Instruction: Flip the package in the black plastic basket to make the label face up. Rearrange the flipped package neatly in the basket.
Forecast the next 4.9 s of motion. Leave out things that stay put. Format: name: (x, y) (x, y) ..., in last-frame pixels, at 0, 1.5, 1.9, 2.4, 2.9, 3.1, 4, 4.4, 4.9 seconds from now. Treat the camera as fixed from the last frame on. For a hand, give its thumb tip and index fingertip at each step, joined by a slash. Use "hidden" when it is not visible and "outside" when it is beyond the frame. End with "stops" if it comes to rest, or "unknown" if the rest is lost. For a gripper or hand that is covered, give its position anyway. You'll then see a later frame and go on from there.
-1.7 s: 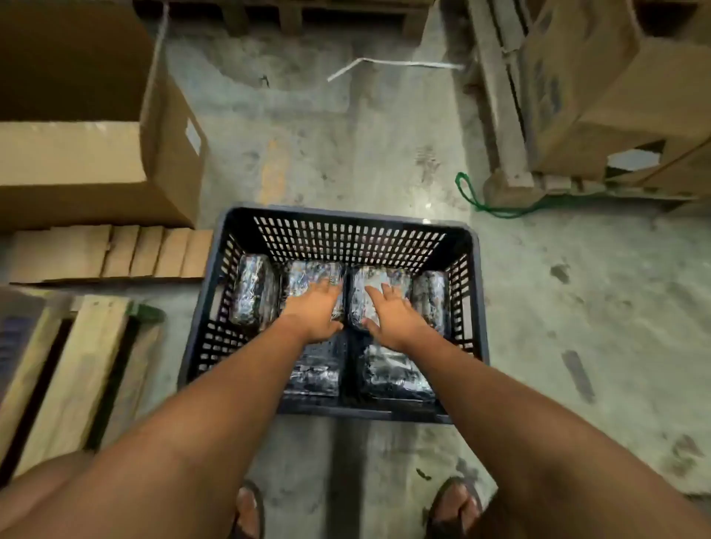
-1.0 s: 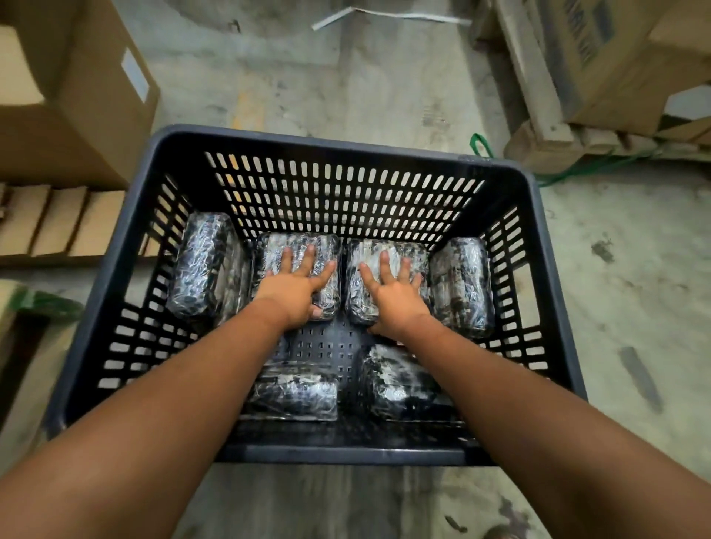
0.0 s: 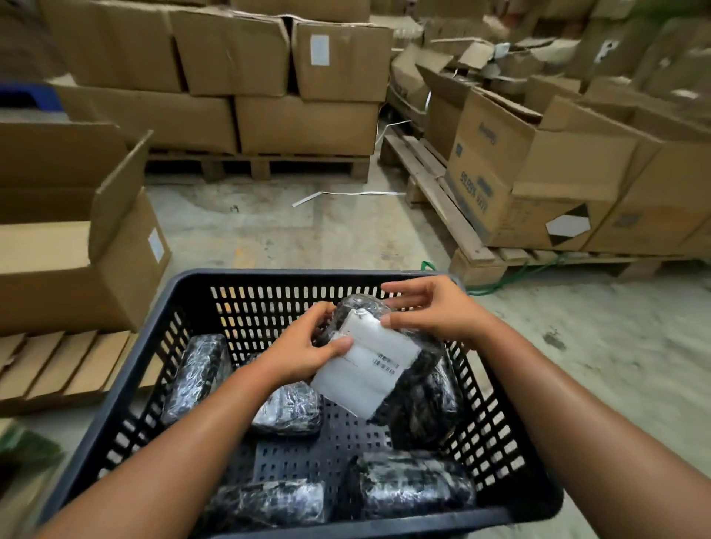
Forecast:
black plastic-wrapped package with white label: (374, 361) (362, 385) (361, 422) stops
black plastic-wrapped package with white label: (438, 395) (438, 395) (438, 395) (408, 386) (417, 370) (406, 340) (353, 343) (367, 365) (362, 353)
left hand: (353, 339)/(345, 320) (342, 440)/(343, 365) (343, 436)/(347, 363) (346, 433)/(347, 363) (379, 392)/(360, 318) (403, 402)/(379, 295) (350, 364)/(310, 267) (369, 390)/(333, 311) (354, 414)/(337, 327)
right hand: (385, 327)/(380, 291) (387, 419)/(374, 368) (376, 365)/(381, 332) (391, 379)/(413, 359) (403, 346)/(409, 308) (403, 299)/(413, 275) (369, 374)/(379, 288) (380, 392)/(386, 319) (384, 403)/(385, 321)

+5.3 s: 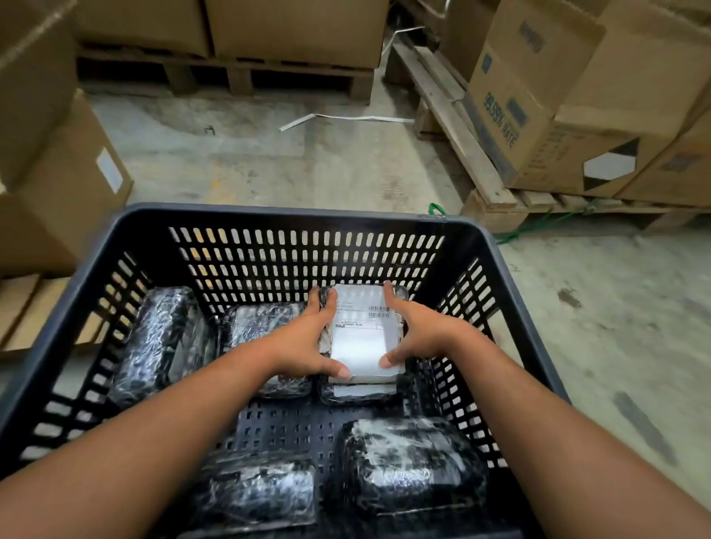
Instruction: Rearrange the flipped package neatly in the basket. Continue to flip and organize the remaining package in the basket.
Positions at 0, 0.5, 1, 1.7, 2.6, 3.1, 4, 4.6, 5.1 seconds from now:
black plastic-wrapped package with white label: (362, 332) (368, 347) (350, 401) stops
black plastic-wrapped package with white label: (412, 465) (412, 465) (409, 464) (394, 400) (365, 285) (370, 314) (366, 316) (376, 317) (376, 317)
left hand: (350, 376)/(333, 286) (348, 377)/(352, 305) (344, 375)/(350, 309) (350, 343)/(368, 316) (332, 287)/(310, 212) (364, 334)/(336, 262) (360, 372)/(326, 267) (187, 404)/(196, 273) (170, 417)/(185, 292)
right hand: (382, 365)/(388, 283) (397, 393)/(386, 315) (436, 491)/(396, 424) (420, 402)/(387, 346) (393, 362)/(424, 209) (388, 377)/(410, 261) (373, 371)/(400, 268) (233, 366)/(234, 294) (295, 371)/(219, 346)

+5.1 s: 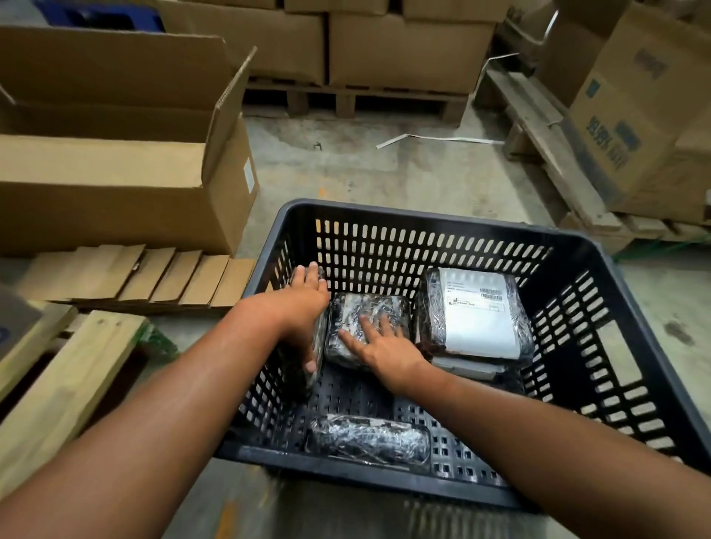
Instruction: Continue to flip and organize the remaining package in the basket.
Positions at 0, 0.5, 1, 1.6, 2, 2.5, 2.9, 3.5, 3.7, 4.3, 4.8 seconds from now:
black plastic-wrapped package with white label: (368, 329) (366, 324) (380, 290) (389, 295) (383, 305) (368, 345) (373, 342) (381, 327) (384, 328) (392, 353) (392, 353)
black plastic-wrapped package with white label: (308, 348) (308, 348) (308, 348) (308, 348) (308, 348) (308, 348) (308, 348) (308, 348) (308, 348) (308, 348) (309, 315)
left hand: (309, 368)/(321, 272) (302, 363)/(319, 267) (331, 333)/(324, 267) (358, 282)/(364, 222) (366, 333)/(357, 245) (343, 375)/(338, 304) (342, 384)/(334, 343) (334, 338)/(348, 314) (336, 337)/(349, 321) (293, 302)/(287, 224) (267, 306)/(288, 216)
right hand: (397, 355)/(336, 323) (363, 347)/(333, 333) (398, 281)/(384, 243) (393, 300)/(405, 234) (391, 367)/(403, 256) (397, 394)/(375, 296) (391, 390)/(408, 335) (386, 371)/(400, 336) (385, 374)/(413, 348) (312, 339)/(321, 273) (296, 358)/(301, 284)

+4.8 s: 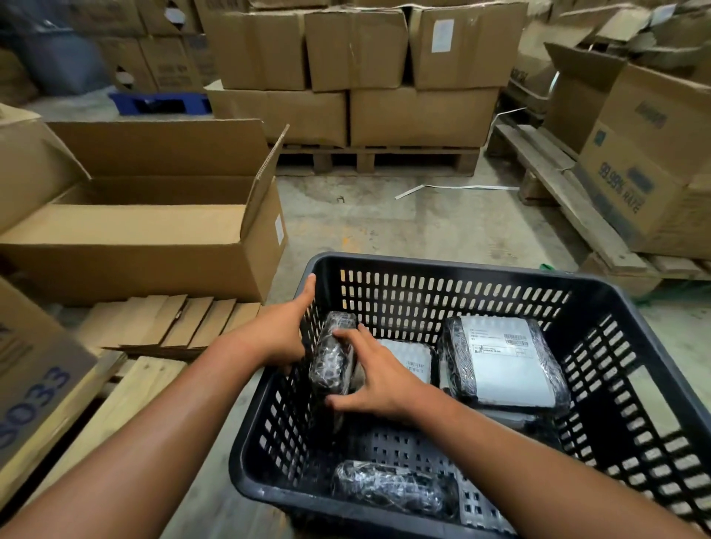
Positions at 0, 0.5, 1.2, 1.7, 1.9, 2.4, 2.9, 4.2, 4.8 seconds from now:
black plastic-wrapped package with white label: (336, 360) (356, 370) (414, 320) (399, 321) (397, 337) (396, 360) (396, 363) (399, 402) (399, 402)
black plastic-wrapped package with white label: (394, 489) (394, 489) (394, 489) (394, 489) (394, 489) (394, 489) (394, 489) (398, 482) (411, 446)
left hand: (297, 352)/(316, 269) (316, 327)/(307, 266) (399, 316)/(388, 241) (390, 316)/(370, 257) (388, 334)/(370, 277) (392, 368)/(379, 306) (376, 419)/(377, 327) (358, 491)/(384, 452) (372, 426)/(405, 376)
right hand: (323, 402)/(327, 331) (357, 369)/(363, 330) (453, 276)/(442, 247) (409, 323)/(422, 257) (406, 399)/(415, 287) (401, 420)/(408, 330) (399, 406)/(408, 338) (431, 496)/(409, 465) (443, 428)/(430, 404)

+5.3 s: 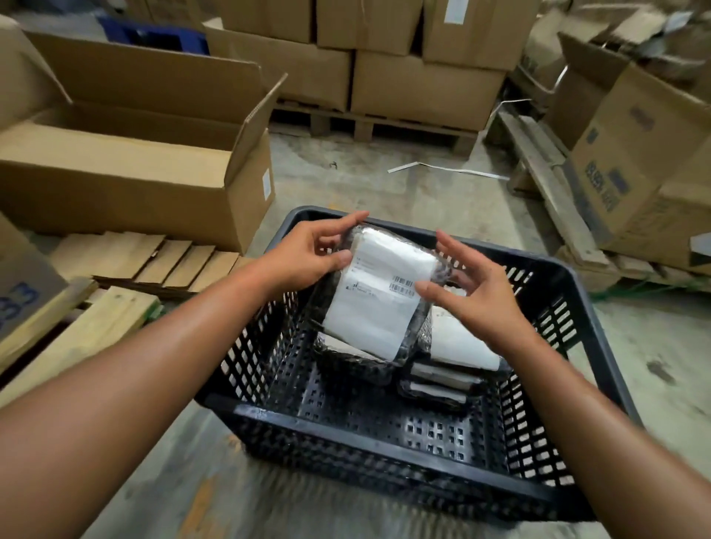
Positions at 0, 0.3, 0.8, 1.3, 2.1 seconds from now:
left hand: (348, 258)/(368, 214) (338, 262)/(349, 225) (348, 356)/(358, 256) (345, 349)/(355, 267) (359, 345)/(353, 265)
right hand: (419, 289)/(434, 233) (375, 374)/(411, 252) (383, 349)/(413, 257) (370, 349)/(392, 279) (370, 343)/(397, 278)

